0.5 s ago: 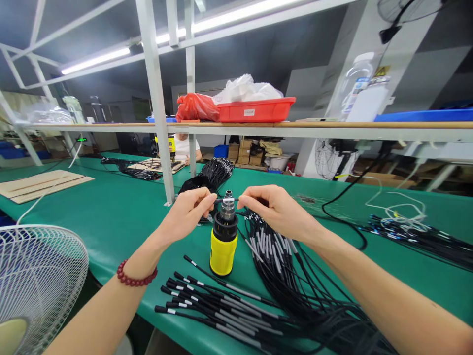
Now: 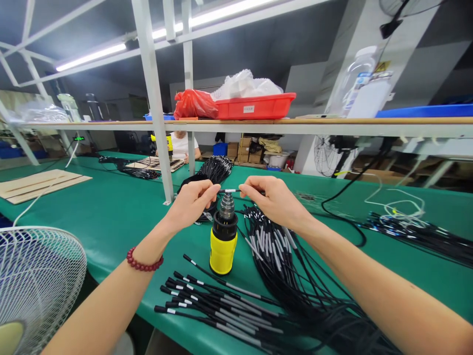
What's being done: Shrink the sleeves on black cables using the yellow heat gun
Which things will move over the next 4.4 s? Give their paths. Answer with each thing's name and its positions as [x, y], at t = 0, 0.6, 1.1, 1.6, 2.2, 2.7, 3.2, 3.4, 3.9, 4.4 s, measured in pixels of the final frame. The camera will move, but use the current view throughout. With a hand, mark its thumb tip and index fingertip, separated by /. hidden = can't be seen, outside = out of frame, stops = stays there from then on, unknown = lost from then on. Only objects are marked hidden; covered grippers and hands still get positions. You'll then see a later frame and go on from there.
black cable with white sleeve: [230, 190] [229, 186] [230, 188] [229, 187] [230, 187] [230, 187] [279, 209] hidden hidden hidden
left hand: [220, 184]/[212, 202] [218, 179]/[209, 198] [218, 179]/[209, 198] [218, 180]/[210, 198] [218, 177]/[209, 199] [220, 181]/[214, 193] [195, 229]/[193, 231] [196, 260]/[193, 263] [204, 269]/[205, 257] [204, 271]/[206, 269]
right hand: [239, 185]/[244, 200] [238, 181]/[245, 197] [238, 180]/[246, 196] [238, 181]/[246, 196] [240, 181]/[247, 198] [238, 185]/[243, 196] [278, 213]/[276, 212] [276, 251]/[272, 243] [266, 257]/[259, 245] [272, 253]/[272, 239]

